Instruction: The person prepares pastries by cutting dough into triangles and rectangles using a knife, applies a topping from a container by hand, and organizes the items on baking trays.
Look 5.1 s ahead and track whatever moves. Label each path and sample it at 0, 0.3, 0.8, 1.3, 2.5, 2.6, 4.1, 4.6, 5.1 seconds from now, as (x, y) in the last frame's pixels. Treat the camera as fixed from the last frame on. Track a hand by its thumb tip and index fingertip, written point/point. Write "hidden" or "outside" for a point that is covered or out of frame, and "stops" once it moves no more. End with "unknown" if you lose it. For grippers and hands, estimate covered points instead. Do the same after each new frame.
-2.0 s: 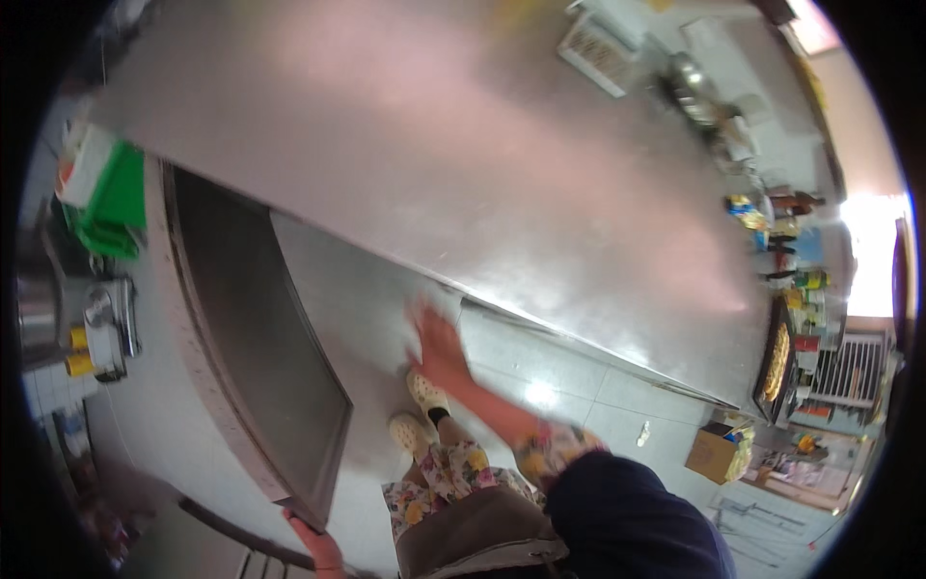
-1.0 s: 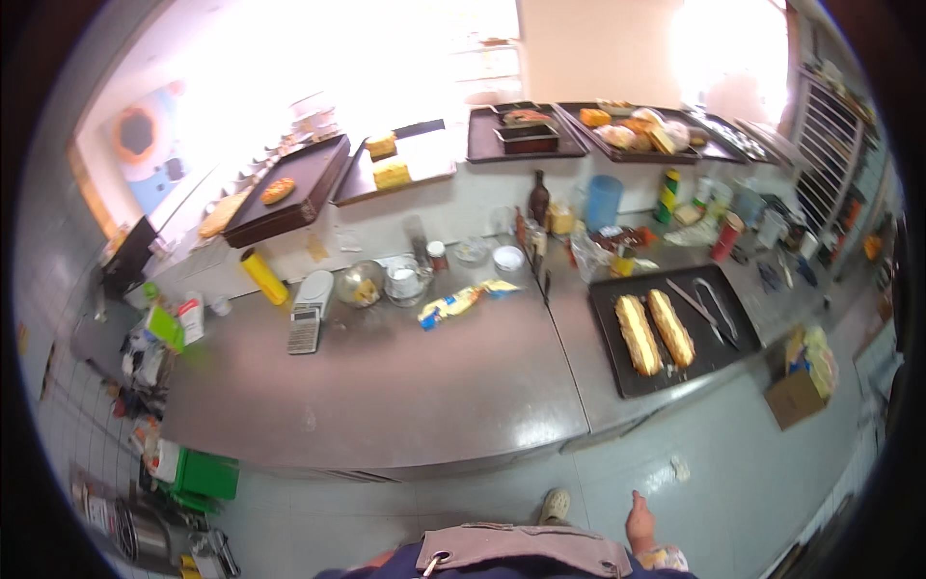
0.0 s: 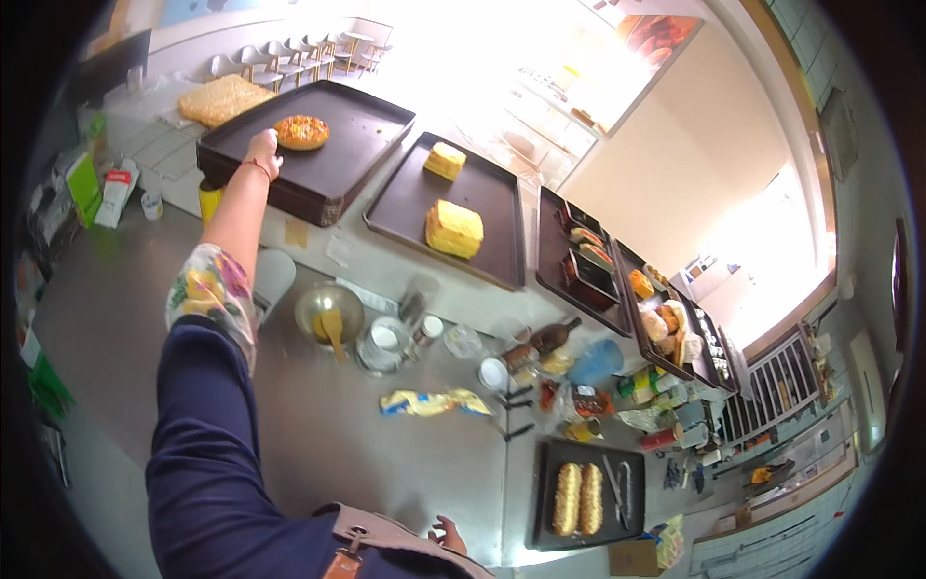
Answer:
small round pizza bread: (301, 132) (301, 129) (322, 146) (323, 143) (515, 241) stops
yellow square layered sandwich: (444, 161) (444, 161) (444, 161) (444, 161) (444, 161) (444, 161) (444, 161) (444, 161) (453, 192)
dark baking tray: (451, 211) (451, 211) (451, 211) (451, 211) (451, 211) (451, 211) (451, 211) (445, 246) (452, 258)
left hand: (278, 139)/(278, 137) (274, 135)/(264, 145) (289, 147)/(281, 147) (303, 136)/(308, 131) (465, 169)/(458, 174) (453, 175)/(447, 183) (337, 411)/(332, 383) (374, 283)/(383, 280) (414, 322)/(422, 317)
right hand: (426, 533)/(439, 518) (406, 507)/(417, 495) (408, 501)/(420, 488) (418, 526)/(431, 511) (460, 439)/(461, 430) (468, 411)/(468, 401) (423, 320)/(435, 294) (412, 305)/(415, 293) (425, 203)/(474, 181)

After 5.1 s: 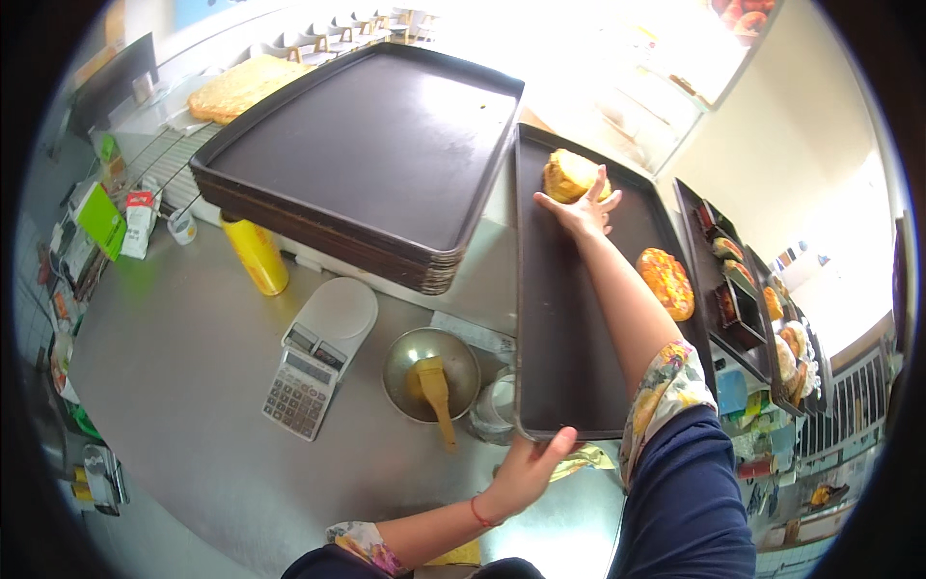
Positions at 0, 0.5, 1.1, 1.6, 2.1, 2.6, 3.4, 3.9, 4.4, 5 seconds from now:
yellow square layered sandwich: (574, 177) (601, 181) (551, 557) (512, 551) stops
dark baking tray: (593, 289) (592, 272) (628, 249) stops
long black-handled bread knife: (706, 523) (706, 523) (706, 523) (706, 523) (706, 523) (709, 526) (761, 525) (758, 504) (764, 527) (758, 534)
left hand: (567, 430)/(573, 410) (558, 365)/(570, 357) (526, 530)/(537, 534) (499, 554)/(489, 535) (616, 567)/(610, 559) (682, 578)/(688, 566) (743, 513)/(740, 508) (754, 508)/(750, 509) (762, 482)/(761, 477) (775, 419)/(775, 408)
right hand: (543, 198)/(612, 166) (598, 186)/(623, 178) outside/(576, 552) outside/(551, 568) outside (694, 560)/(697, 555) (746, 551)/(744, 552) (749, 524)/(746, 530) (752, 551)/(748, 558) (740, 530)/(738, 533)

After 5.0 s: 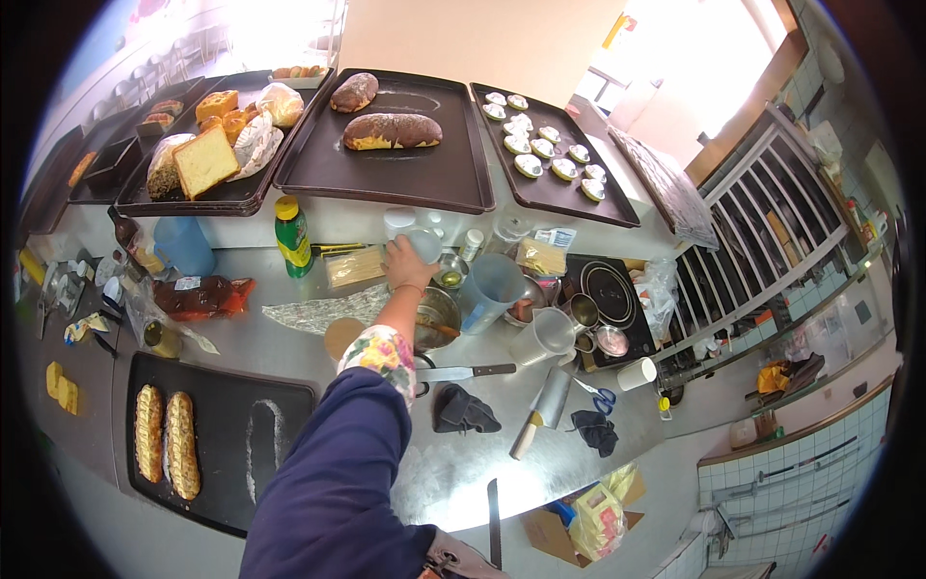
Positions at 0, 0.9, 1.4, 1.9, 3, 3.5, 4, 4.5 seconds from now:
long black-handled bread knife: (495, 524) (323, 521) (94, 425) (107, 398) stops
green topping canister: (420, 253) hidden hidden hidden hidden (34, 358) (34, 359) (34, 351)
round translucent plastic lid: (421, 245) hidden hidden hidden (38, 376) (44, 344) (68, 347) (68, 347)
right hand: (450, 502)/(456, 509) (357, 533)/(359, 521) (116, 463)/(120, 456) (83, 457)/(76, 426) unknown

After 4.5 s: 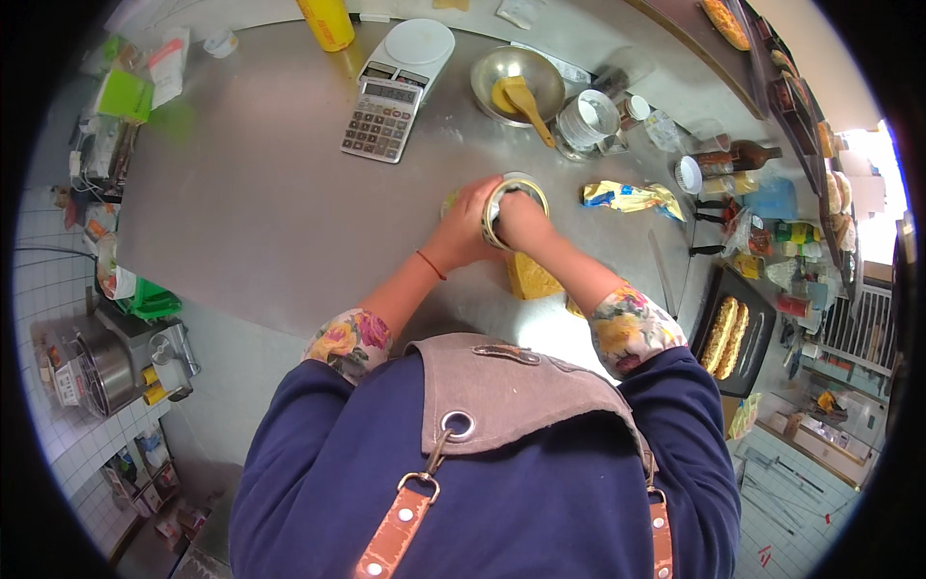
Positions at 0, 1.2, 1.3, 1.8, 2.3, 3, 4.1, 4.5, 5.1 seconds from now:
green topping canister: (502, 214) (486, 183) stops
left hand: (510, 250)/(501, 181) (393, 286)/(368, 257) (381, 290)/(359, 264) (382, 294)/(364, 267) (364, 318)/(346, 294) (402, 332)/(383, 304) (399, 298)/(386, 277) (386, 321)/(372, 302) (414, 313)/(403, 285)
right hand: (497, 230)/(495, 223) (531, 253)/(534, 251) (539, 258)/(541, 256) (568, 282)/(570, 279) (540, 255)/(540, 252) (601, 273)/(604, 271) (605, 302)/(605, 299) (592, 270)/(596, 266) (516, 183)/(519, 181)

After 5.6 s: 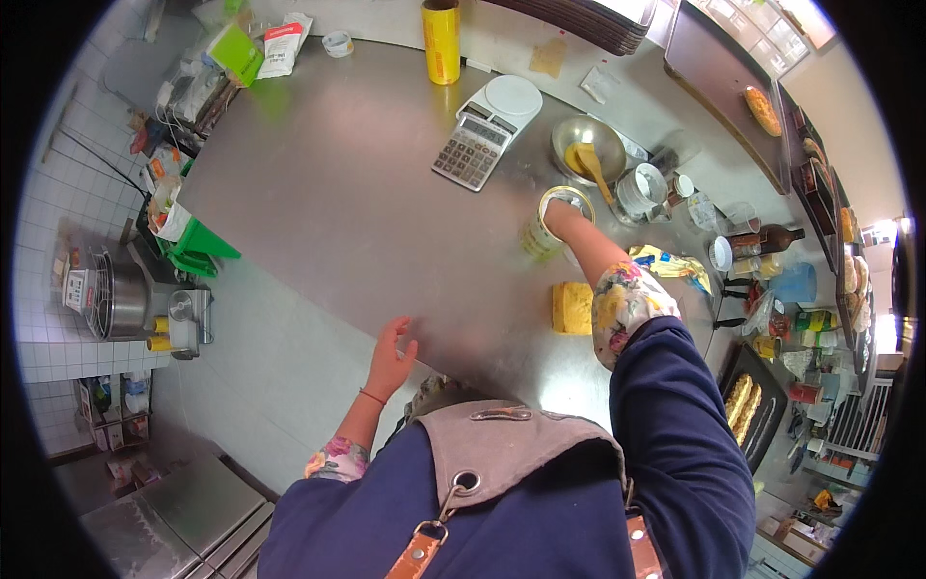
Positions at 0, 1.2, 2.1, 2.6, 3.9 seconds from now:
left hand: (418, 343)/(411, 317) (524, 361)/(532, 339) (529, 349)/(535, 327) (477, 312)/(480, 292) (556, 232)/(539, 178)
right hand: (548, 222)/(548, 220) (635, 332)/(636, 333) (633, 359)/(635, 357) (603, 325)/(604, 323) (550, 212)/(552, 203)

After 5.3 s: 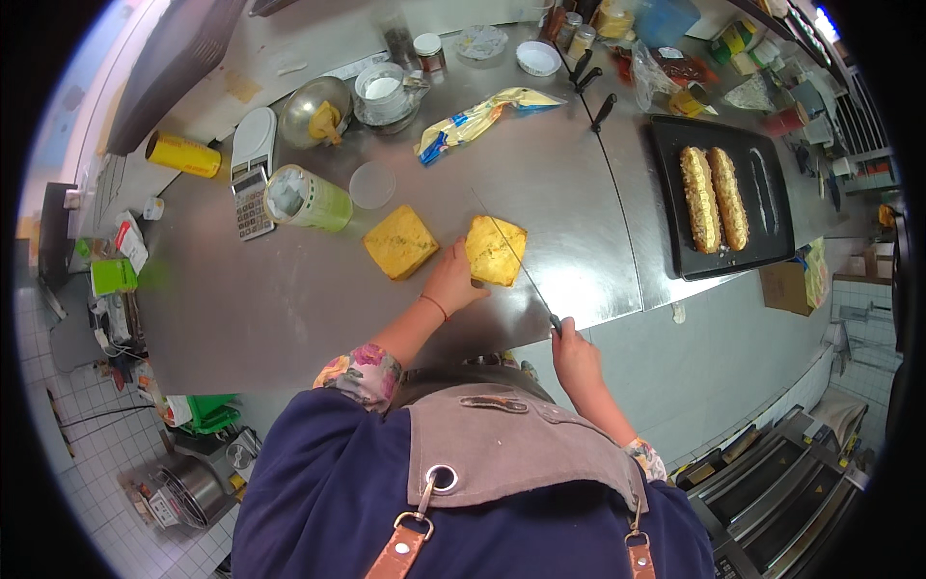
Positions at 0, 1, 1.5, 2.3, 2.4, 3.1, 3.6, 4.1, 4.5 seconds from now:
yellow square layered sandwich: (401, 242) (401, 242) (401, 242) (401, 242) (401, 242) (422, 251) stops
long black-handled bread knife: (530, 281) (505, 271) (505, 274) (496, 259) (527, 324) (452, 275) (430, 280) (434, 278) (443, 286)
left hand: (485, 291)/(463, 239) (503, 288)/(475, 220) (502, 279)/(475, 217) (498, 280)/(492, 218) (499, 282)/(493, 219) (395, 250)/(393, 247) (414, 300)/(389, 240) (437, 287)/(394, 231) (434, 285)/(396, 227)
right hand: (553, 334)/(566, 334) (529, 344)/(541, 343) (525, 330)/(536, 329) (524, 327)/(532, 323) (545, 383)/(553, 376) (490, 354)/(506, 354) (475, 342)/(490, 340) (476, 335)/(491, 334) (480, 341)/(494, 339)

